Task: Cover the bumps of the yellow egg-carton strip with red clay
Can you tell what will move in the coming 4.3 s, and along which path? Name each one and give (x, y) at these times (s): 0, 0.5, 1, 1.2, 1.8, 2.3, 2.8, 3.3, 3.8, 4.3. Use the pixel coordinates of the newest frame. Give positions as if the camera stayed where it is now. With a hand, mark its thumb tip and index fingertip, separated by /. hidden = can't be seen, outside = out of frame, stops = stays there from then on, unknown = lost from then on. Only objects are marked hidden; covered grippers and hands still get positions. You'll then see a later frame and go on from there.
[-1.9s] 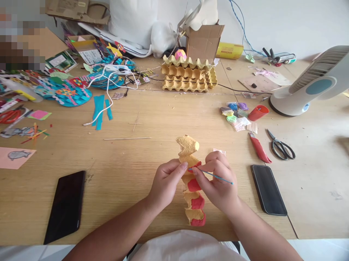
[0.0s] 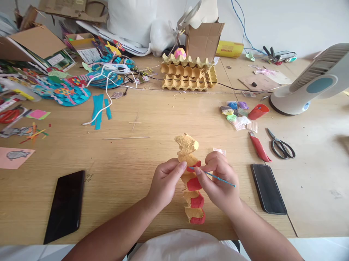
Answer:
yellow egg-carton strip with red clay: (191, 181) (191, 179) (187, 188) (183, 189) (186, 189) (185, 191) (185, 192) (185, 193) (187, 195) (188, 195)
thin blue sculpting tool: (213, 176) (211, 178) (222, 158) (218, 159) (215, 168) (216, 169) (215, 167) (211, 168) (214, 169) (216, 168)
left hand: (186, 161)/(185, 176) (185, 161)/(182, 176) (180, 150)/(182, 163) (179, 147)/(185, 161) (183, 152)/(191, 160) (185, 151)/(191, 161) (182, 150)/(189, 160) (184, 151)/(188, 160) (184, 152)/(188, 161) (185, 153)/(190, 162)
right hand: (197, 166)/(203, 176) (195, 168)/(201, 177) (214, 152)/(211, 157) (207, 150)/(198, 157) (196, 158)/(194, 167) (195, 158)/(195, 168) (200, 156)/(193, 165) (196, 160)/(194, 165) (199, 160)/(196, 169) (200, 157)/(197, 168)

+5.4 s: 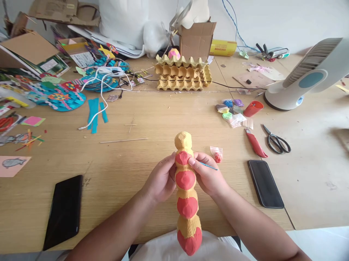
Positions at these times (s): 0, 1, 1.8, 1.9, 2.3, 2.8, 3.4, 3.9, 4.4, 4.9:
yellow egg-carton strip with red clay: (187, 190) (188, 188) (184, 187) (185, 186) (184, 182) (187, 183) (183, 175) (186, 177) (185, 175) (183, 176)
left hand: (179, 151)/(185, 157) (184, 158)/(184, 158) (185, 161)/(183, 162) (185, 162)/(183, 164) (183, 161)/(183, 161) (185, 161)/(185, 163) (184, 158)/(183, 160) (183, 155)/(184, 165) (183, 158)/(184, 162) (184, 159)/(182, 163)
right hand: (189, 158)/(190, 163) (189, 161)/(189, 161) (185, 171)/(189, 165) (184, 170)/(188, 166) (185, 171)/(188, 166) (194, 155)/(192, 164) (187, 161)/(188, 161) (189, 158)/(192, 162) (191, 155)/(188, 161) (187, 160)/(188, 163)

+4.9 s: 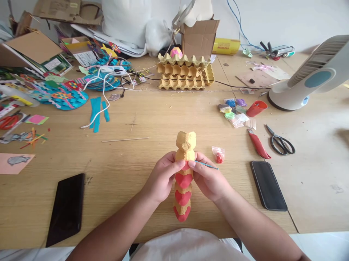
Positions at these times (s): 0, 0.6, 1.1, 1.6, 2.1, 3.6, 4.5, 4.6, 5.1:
yellow egg-carton strip with red clay: (184, 177) (185, 177) (185, 176) (186, 179) (185, 178) (186, 181) (185, 188) (185, 188) (182, 190)
left hand: (185, 159)/(183, 163) (176, 150)/(187, 159) (183, 157)/(186, 162) (180, 155)/(184, 162) (182, 155)/(184, 157) (179, 153)/(181, 161) (179, 152)/(183, 157) stops
right hand: (189, 160)/(189, 163) (193, 156)/(191, 161) (193, 160)/(189, 161) (194, 157)/(191, 162) (196, 153)/(190, 159) (196, 158)/(192, 163) (191, 162)/(190, 163) (190, 163)/(189, 163) (191, 166)/(189, 163)

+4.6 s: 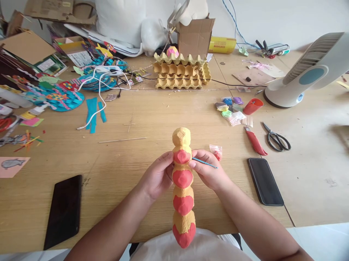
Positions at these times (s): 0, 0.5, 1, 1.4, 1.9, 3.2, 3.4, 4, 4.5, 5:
yellow egg-carton strip with red clay: (183, 186) (180, 188) (184, 180) (181, 180) (176, 185) (177, 190) (177, 190) (177, 189) (178, 191) (180, 189)
thin blue sculpting tool: (204, 162) (204, 163) (205, 159) (224, 155) (211, 162) (207, 157) (208, 157) (210, 159) (209, 160) (208, 167)
left hand: (176, 150)/(181, 155) (175, 149)/(181, 154) (176, 152)/(184, 154) (174, 149)/(178, 156) (177, 150)/(180, 160) (181, 153)/(185, 160) (181, 152)/(185, 160) stops
right hand: (188, 161)/(187, 161) (189, 164)/(187, 161) (192, 157)/(187, 154) (213, 146)/(210, 148) (192, 163)/(195, 166) (192, 155)/(197, 162) (191, 155)/(197, 162) (195, 157)/(200, 164) (192, 157)/(199, 164) (191, 163)/(197, 171)

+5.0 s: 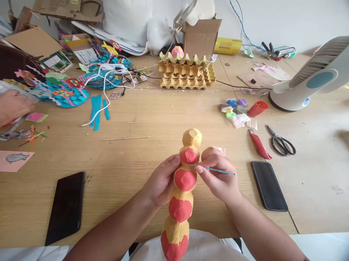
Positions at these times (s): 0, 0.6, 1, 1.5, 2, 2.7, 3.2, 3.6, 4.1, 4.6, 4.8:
yellow egg-carton strip with red clay: (183, 191) (185, 193) (182, 186) (182, 186) (186, 187) (186, 186) (186, 187) (187, 187) (186, 186) (191, 187) (191, 188)
thin blue sculpting tool: (213, 170) (212, 169) (219, 165) (216, 159) (209, 170) (213, 170) (211, 172) (210, 176) (220, 155) (211, 163) (211, 164)
left hand: (184, 154)/(186, 160) (183, 155)/(189, 160) (179, 149)/(181, 160) (179, 150)/(183, 157) (181, 153)/(185, 160) (180, 153)/(183, 159) (180, 154)/(184, 159) (181, 153)/(181, 160) (181, 153)/(183, 159) (183, 155)/(187, 157) (186, 159)/(188, 158)
right hand: (196, 165)/(201, 173) (196, 162)/(201, 170) (205, 159)/(205, 167) (204, 159)/(207, 159) (197, 165)/(198, 169) (200, 164)/(201, 169) (199, 166)/(200, 170) (199, 166)/(198, 170) (208, 144)/(201, 148) (198, 156)/(195, 158) (197, 156)/(194, 159)

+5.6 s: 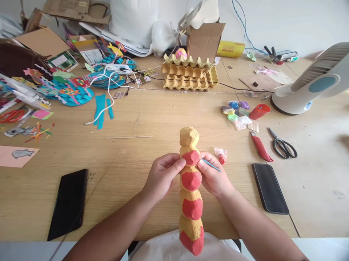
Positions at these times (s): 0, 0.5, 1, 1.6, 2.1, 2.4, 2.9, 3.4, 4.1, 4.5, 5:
yellow egg-carton strip with red clay: (191, 189) (198, 191) (191, 179) (190, 177) (192, 179) (191, 178) (187, 180) (192, 176) (189, 176) (187, 177) (191, 175)
thin blue sculpting tool: (211, 165) (214, 165) (215, 166) (210, 165) (207, 164) (205, 163) (202, 162) hidden hidden hidden hidden
left hand: (187, 157)/(186, 160) (185, 157)/(191, 163) (184, 158)/(187, 162) (187, 162)/(188, 165) (193, 160)/(193, 164) (190, 159)/(191, 163) (186, 157)/(187, 161) (185, 153)/(192, 159) (184, 152)/(187, 162) (186, 155)/(186, 160) (183, 151)/(191, 158)
right hand: (197, 159)/(194, 160) (201, 157)/(196, 160) (201, 157)/(196, 162) (197, 162)/(196, 164) (195, 159)/(192, 160) (196, 155)/(193, 159) (191, 160)/(189, 163) (197, 154)/(194, 160) (197, 154)/(193, 160) (198, 152)/(192, 162) (197, 155)/(195, 161)

